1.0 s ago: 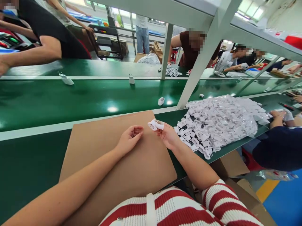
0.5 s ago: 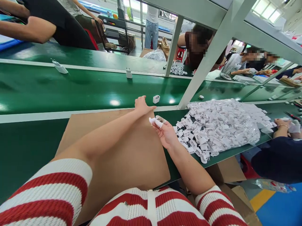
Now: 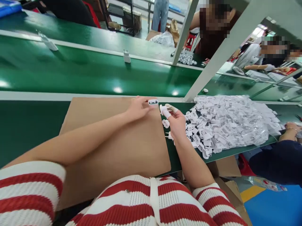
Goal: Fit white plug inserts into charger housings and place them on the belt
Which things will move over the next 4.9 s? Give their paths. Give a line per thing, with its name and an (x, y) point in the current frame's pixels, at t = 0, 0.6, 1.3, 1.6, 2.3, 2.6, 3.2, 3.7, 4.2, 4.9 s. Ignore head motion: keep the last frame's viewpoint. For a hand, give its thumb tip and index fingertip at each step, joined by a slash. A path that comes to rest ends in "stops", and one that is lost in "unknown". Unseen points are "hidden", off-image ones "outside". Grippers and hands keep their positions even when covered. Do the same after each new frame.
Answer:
white charger housing: (153, 102) (129, 131) (128, 132) (128, 133) (127, 130) (124, 131) (122, 134) (123, 136) (124, 128) (114, 86)
white plug insert: (163, 110) (138, 128) (138, 129) (138, 129) (140, 125) (138, 130) (137, 127) (136, 127) (137, 120) (113, 81)
left hand: (154, 106)/(153, 103) (144, 134)/(143, 130) (142, 133)/(142, 130) (143, 133)/(142, 130) (137, 130)/(141, 124) (135, 134)/(136, 123) (129, 140)/(137, 127) (124, 137)/(136, 133) (138, 129)/(138, 129) (119, 82)/(113, 86)
right hand: (162, 109)/(166, 105) (144, 128)/(138, 122) (146, 128)/(139, 124) (147, 128)/(138, 123) (138, 130)/(139, 118) (141, 132)/(140, 122) (139, 139)/(142, 123) (140, 140)/(144, 125) (151, 123)/(150, 117) (157, 119)/(164, 111)

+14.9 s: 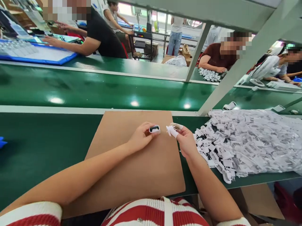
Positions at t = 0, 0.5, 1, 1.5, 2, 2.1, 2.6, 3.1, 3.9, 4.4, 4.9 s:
white charger housing: (154, 129) (153, 143) (154, 144) (152, 142) (150, 143) (148, 143) (144, 143) (144, 144) (138, 103) (134, 100) (134, 100)
white plug insert: (170, 130) (149, 136) (152, 136) (153, 136) (149, 140) (148, 141) (146, 142) (144, 143) (137, 99) (132, 96) (132, 96)
white charger housing: hidden hidden hidden hidden hidden hidden (185, 107) (185, 107) (185, 107) (185, 107) (165, 116)
white plug insert: hidden hidden hidden hidden hidden hidden hidden hidden hidden (194, 132) (202, 128)
left hand: (158, 133)/(159, 128) (156, 148)/(156, 141) (156, 153)/(158, 139) (153, 152)/(156, 132) (155, 148)/(156, 143) (155, 147)/(156, 143) (154, 147)/(156, 143) (156, 148)/(157, 143) (140, 103)/(137, 100) (179, 110)/(178, 99) (168, 116)/(165, 118)
right hand: (170, 129)/(171, 124) (161, 137)/(161, 132) (160, 139)/(162, 130) (162, 139)/(158, 135) (159, 142)/(154, 137) (157, 143)/(153, 138) (157, 144)/(151, 139) (158, 143)/(154, 141) (195, 144)/(189, 139) (187, 135)/(182, 127) (184, 123)/(182, 122)

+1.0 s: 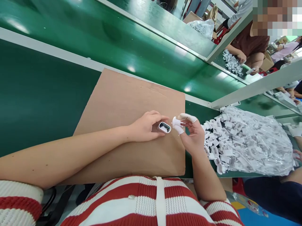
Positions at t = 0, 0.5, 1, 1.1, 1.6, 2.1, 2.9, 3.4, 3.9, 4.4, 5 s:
white charger housing: (165, 127) (163, 125) (164, 127) (164, 127) (161, 126) (166, 130) (168, 71) (203, 65) stops
white plug insert: (176, 122) (175, 122) (169, 125) (166, 126) (164, 126) (169, 130) (179, 64) (210, 53) stops
white charger housing: hidden hidden hidden hidden (214, 96) (214, 96) (214, 96) (214, 96) (190, 100) (179, 128) (174, 124)
white plug insert: hidden hidden hidden hidden hidden hidden hidden (249, 138) hidden hidden (188, 125)
left hand: (166, 137)/(169, 122) (163, 136)/(170, 115) (167, 132)/(167, 126) (167, 132)/(167, 126) (166, 131)/(167, 127) (168, 133)/(167, 126) (153, 72)/(149, 66) (194, 95)/(197, 82) (184, 100)/(179, 100) (173, 129)/(172, 125) (173, 128)/(170, 126)
right hand: (175, 125)/(181, 115) (178, 126)/(175, 120) (174, 128)/(171, 121) (171, 128)/(169, 122) (170, 128)/(165, 122) (170, 127)/(166, 125) (201, 136)/(197, 129) (199, 125)/(195, 116) (212, 116)/(204, 113) (184, 123)/(181, 116) (179, 124)/(171, 122)

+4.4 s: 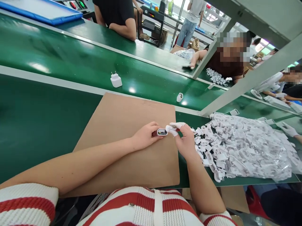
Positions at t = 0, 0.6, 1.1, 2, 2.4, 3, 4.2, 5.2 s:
white charger housing: (162, 132) (154, 129) (160, 129) (137, 83) stops
white plug insert: (169, 129) (150, 123) (160, 127) (136, 77) stops
white charger housing: (180, 97) (180, 97) (180, 97) (157, 90) (163, 131) (158, 132) (155, 133) (137, 87)
white plug insert: hidden hidden hidden (182, 123) (176, 126) (162, 129) (158, 130) (138, 85)
left hand: (164, 137)/(163, 134) (163, 136)/(161, 135) (164, 130)/(161, 128) (161, 94)/(157, 92) (163, 135)/(165, 129) (164, 138)/(162, 133) (164, 137)/(161, 134) (143, 92)/(141, 90)
right hand: (171, 130)/(169, 125) (168, 132)/(162, 131) (176, 128)/(176, 118) (182, 124)/(184, 121) (179, 126)/(179, 122) (167, 132)/(166, 128) (168, 134)/(160, 130) (192, 145)/(185, 138)

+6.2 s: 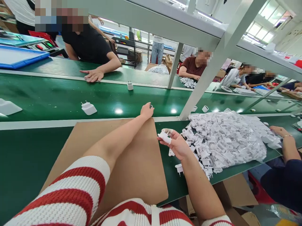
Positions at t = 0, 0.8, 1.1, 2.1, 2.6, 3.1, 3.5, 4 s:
white charger housing: (151, 107) (132, 158) (132, 155) (128, 155) (134, 153) (112, 117) (106, 109) (96, 111)
white plug insert: (164, 134) (157, 138) (139, 152) (133, 152) (137, 149) (115, 113) (107, 105) (96, 106)
left hand: (156, 109)/(153, 104) (142, 161)/(141, 153) (141, 159)/(141, 153) (141, 156)/(139, 155) (141, 156)/(142, 148) (121, 114)/(119, 115) (112, 110)/(107, 107) (120, 112)/(116, 103)
right hand: (163, 137)/(163, 131) (159, 139)/(166, 125) (149, 152)/(139, 148) (143, 152)/(137, 150) (140, 153)/(137, 138) (174, 149)/(167, 146) (152, 152)/(152, 148) (150, 154)/(148, 150)

